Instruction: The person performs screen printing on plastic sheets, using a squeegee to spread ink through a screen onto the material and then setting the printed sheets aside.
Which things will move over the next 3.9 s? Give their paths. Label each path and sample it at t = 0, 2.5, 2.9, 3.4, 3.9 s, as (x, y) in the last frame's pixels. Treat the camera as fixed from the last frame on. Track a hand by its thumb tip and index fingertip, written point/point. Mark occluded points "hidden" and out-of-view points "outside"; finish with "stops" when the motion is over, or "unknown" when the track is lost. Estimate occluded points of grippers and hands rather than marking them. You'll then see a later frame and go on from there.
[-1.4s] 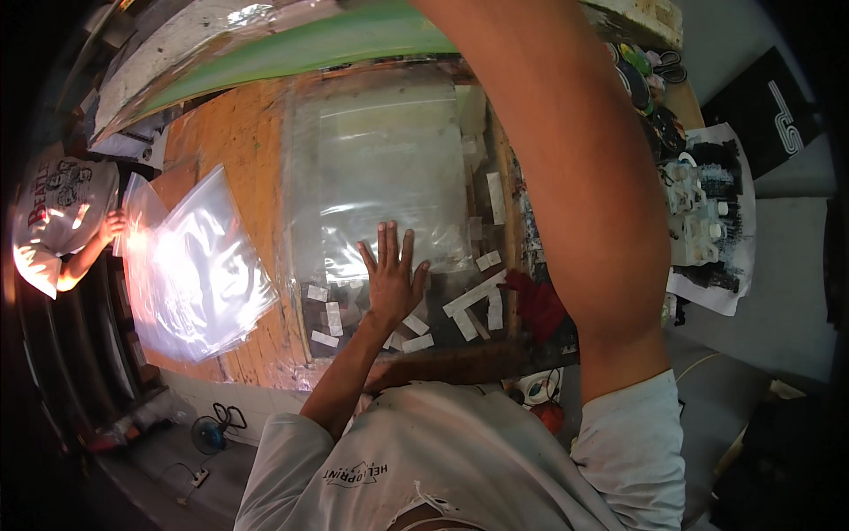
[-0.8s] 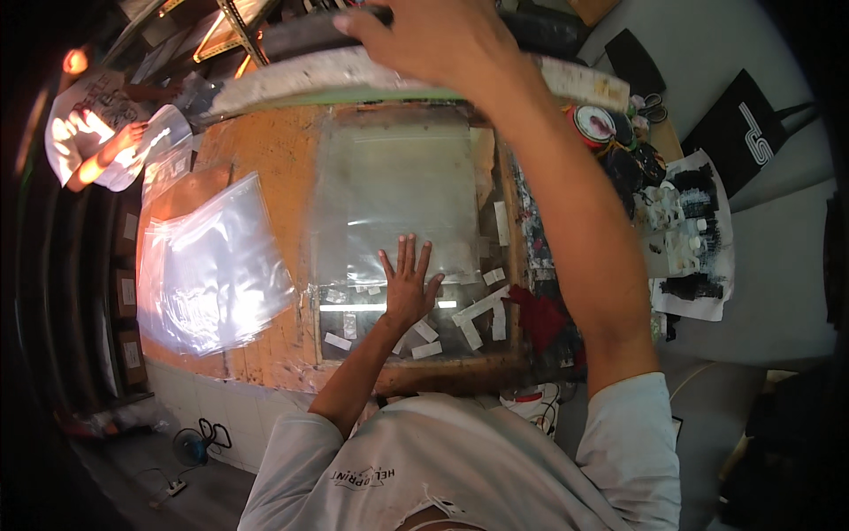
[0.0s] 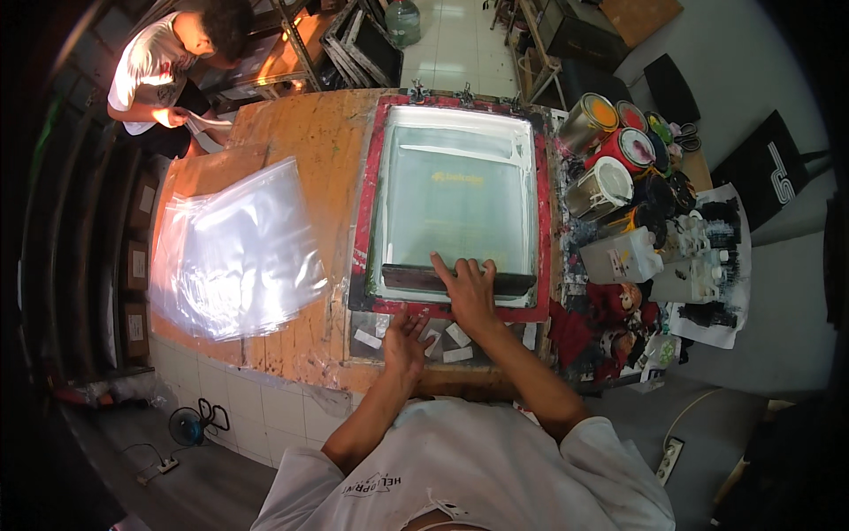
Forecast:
red-framed printing screen: (454, 202) (479, 64) (464, 63) (462, 69) (511, 76)
dark squeegee: (458, 280) hidden outside hidden hidden
clear plastic bag: hidden (350, 203) (221, 217) stops
clear plastic bag: hidden hidden (255, 261) (439, 204) (454, 208)
left hand: (402, 305)/(406, 312) (259, 200)/(259, 200) (251, 259)/(229, 254) (493, 260)/(494, 225) (470, 281)/(464, 251)
right hand: (454, 284)/(436, 252) outside outside outside/(502, 5) outside/(509, 16)

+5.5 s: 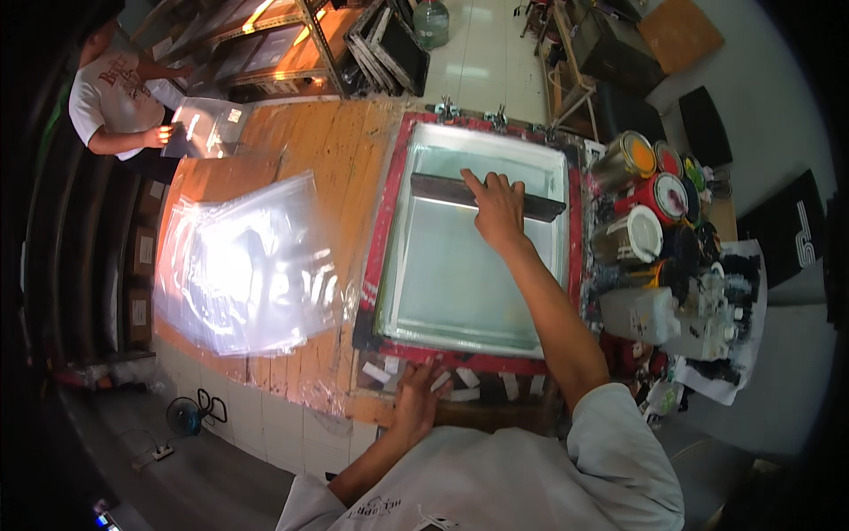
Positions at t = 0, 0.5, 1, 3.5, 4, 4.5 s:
red-framed printing screen: (475, 239) (476, 241) (477, 239) hidden (502, 83) (502, 112)
dark squeegee: (487, 198) (474, 331) (481, 238) hidden outside (532, 19)
clear plastic bag: hidden hidden hidden (440, 235) (224, 242) (224, 242)
clear plastic bag: hidden hidden hidden hidden (276, 277) (395, 239)
left hand: (427, 362)/(428, 356) (422, 348)/(430, 339) (423, 353)/(426, 348) (404, 153)/(398, 147) (201, 257)/(179, 260) (465, 296)/(460, 263)
right hand: (487, 201)/(466, 171) (472, 334)/(457, 303) (474, 239)/(459, 210) unknown

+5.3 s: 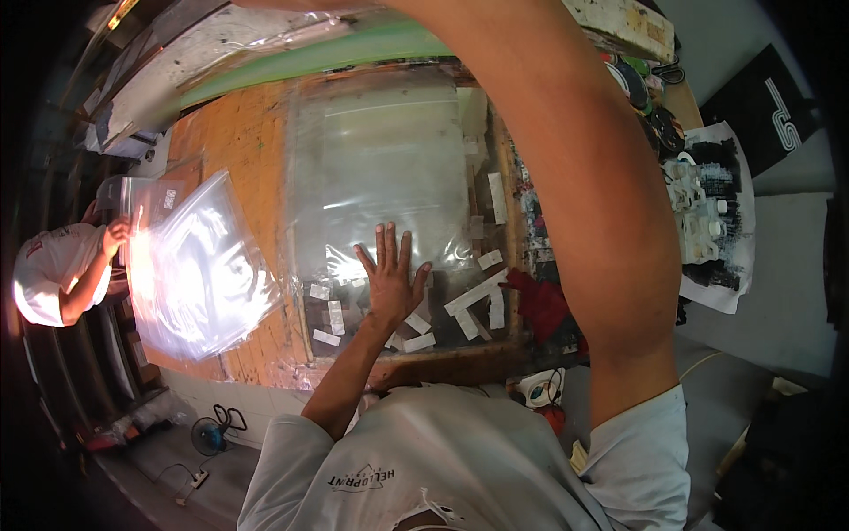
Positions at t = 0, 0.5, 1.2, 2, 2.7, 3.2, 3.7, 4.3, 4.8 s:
red-framed printing screen: (338, 42) (349, 72) (391, 179) (394, 181) (348, 157) hidden hidden (344, 16) (317, 40)
dark squeegee: outside outside (411, 267) (395, 111) (366, 224) hidden hidden outside outside
clear plastic bag: (394, 183) (386, 191) hidden hidden hidden (401, 189) (362, 181) (149, 257) (149, 257)
clear plastic bag: hidden hidden hidden hidden hidden hidden hidden (211, 276) (381, 183)
left hand: (424, 264)/(406, 233) (421, 265)/(403, 231) (359, 298)/(375, 293) (365, 309)/(374, 309) (293, 299)/(295, 270) (333, 116)/(326, 108) (275, 145)/(275, 143) (206, 283)/(189, 278) (426, 233)/(417, 198)
right hand: outside (248, 23)/outside (409, 268)/(381, 239) (389, 127)/(368, 93) (327, 246)/(314, 174) unknown

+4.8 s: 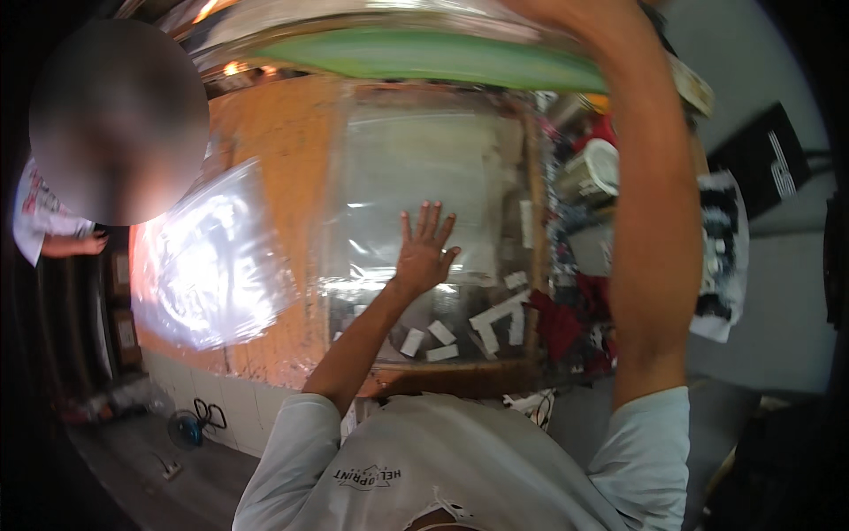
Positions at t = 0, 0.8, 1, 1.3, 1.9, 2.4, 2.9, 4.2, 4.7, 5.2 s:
red-framed printing screen: (438, 50) (477, 62) (475, 67) (449, 176) (428, 188) (433, 191) (433, 193) (372, 175) hidden hidden
dark squeegee: outside outside (430, 0) (454, 248) (432, 108) (441, 289) (437, 248) (420, 134) hidden hidden
clear plastic bag: (418, 196) (431, 198) (434, 196) hidden hidden hidden hidden (411, 254) (433, 208) (396, 194)
left hand: (455, 250)/(451, 216) (454, 279)/(446, 250) (455, 274)/(450, 245) (386, 326)/(379, 292) (394, 322)/(400, 317) (396, 316)/(401, 308) (391, 312)/(398, 302) (362, 232)/(379, 195) (370, 129)/(368, 119) (283, 156)/(280, 156)
right hand: outside outside outside/(464, 9) (423, 252)/(423, 206) (432, 112)/(413, 92) (440, 291)/(414, 260) (432, 253)/(412, 223) (436, 148)/(427, 88) unknown

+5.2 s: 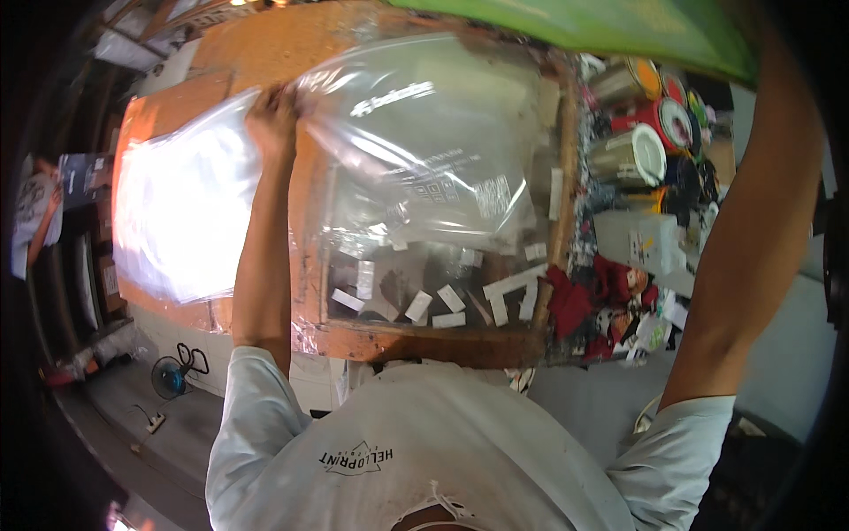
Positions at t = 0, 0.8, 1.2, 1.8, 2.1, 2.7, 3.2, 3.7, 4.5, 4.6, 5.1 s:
red-framed printing screen: hidden outside outside (592, 2) (576, 7) (481, 150) (458, 141) (455, 146) (508, 109) (513, 74) outside
dark squeegee: hidden hidden hidden hidden hidden (479, 233) (455, 236) (472, 80) (529, 201) (569, 125) outside
clear plastic bag: (418, 139) (175, 146) (175, 146) (175, 146) (175, 146) hidden hidden hidden hidden hidden hidden
clear plastic bag: hidden (236, 217) (400, 145) (473, 150) (468, 155) hidden hidden hidden hidden (506, 249) (462, 147)
left hand: (290, 86)/(287, 86) (250, 242)/(220, 240) (449, 181)/(448, 150) (463, 234)/(456, 200) (464, 241)/(458, 207) (386, 291)/(401, 257) (395, 262)/(402, 257) (396, 273)/(399, 270) (391, 262)/(390, 227) (382, 197)/(386, 156) (401, 71)/(401, 59)

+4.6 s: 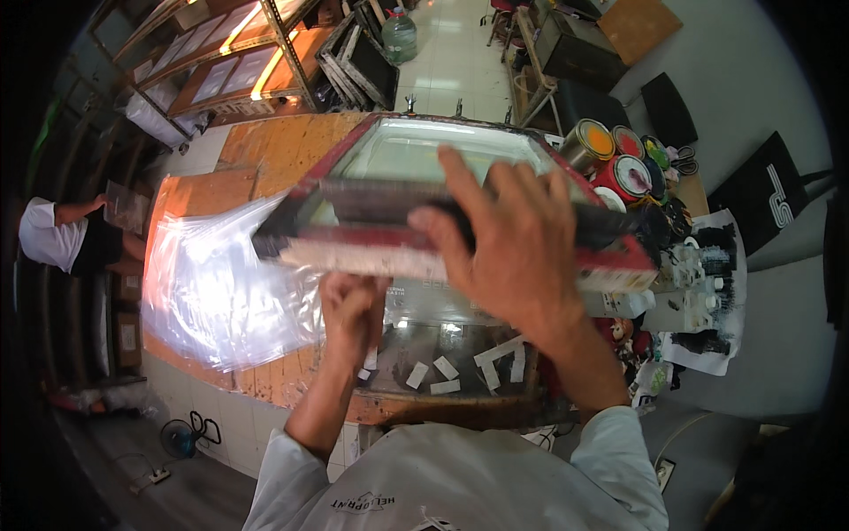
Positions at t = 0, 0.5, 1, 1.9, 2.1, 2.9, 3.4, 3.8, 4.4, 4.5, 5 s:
red-framed printing screen: (451, 179) (428, 87) (410, 99) (493, 126) (505, 122) (483, 157) (445, 234) stops
dark squeegee: (478, 210) (455, 37) (455, 40) (483, 71) (489, 80) (507, 106) (458, 226) (447, 175) (447, 319) (444, 318) (451, 193)
clear plastic bag: (444, 299) (444, 238) (321, 238) (218, 244) (218, 244) (218, 244) (218, 244) hidden hidden hidden hidden
left hand: (373, 278)/(376, 248) (394, 176)/(393, 165) (241, 239)/(242, 237) (479, 289)/(478, 255) (465, 294)/(459, 264) (458, 318)/(459, 291) (388, 346)/(400, 348) (399, 355)/(403, 356) (395, 345)/(404, 337) (393, 345)/(401, 336) (395, 349)/(404, 343)
right hand: (425, 223)/(450, 154) (443, 22)/(482, 35) (453, 34)/(482, 25) (467, 45)/(492, 87) (478, 41)/(498, 82) (425, 93)/(460, 79) (464, 236)/(441, 204) (448, 181)/(426, 159) (443, 325)/(424, 294) (441, 320)/(421, 289) (443, 199)/(430, 168)

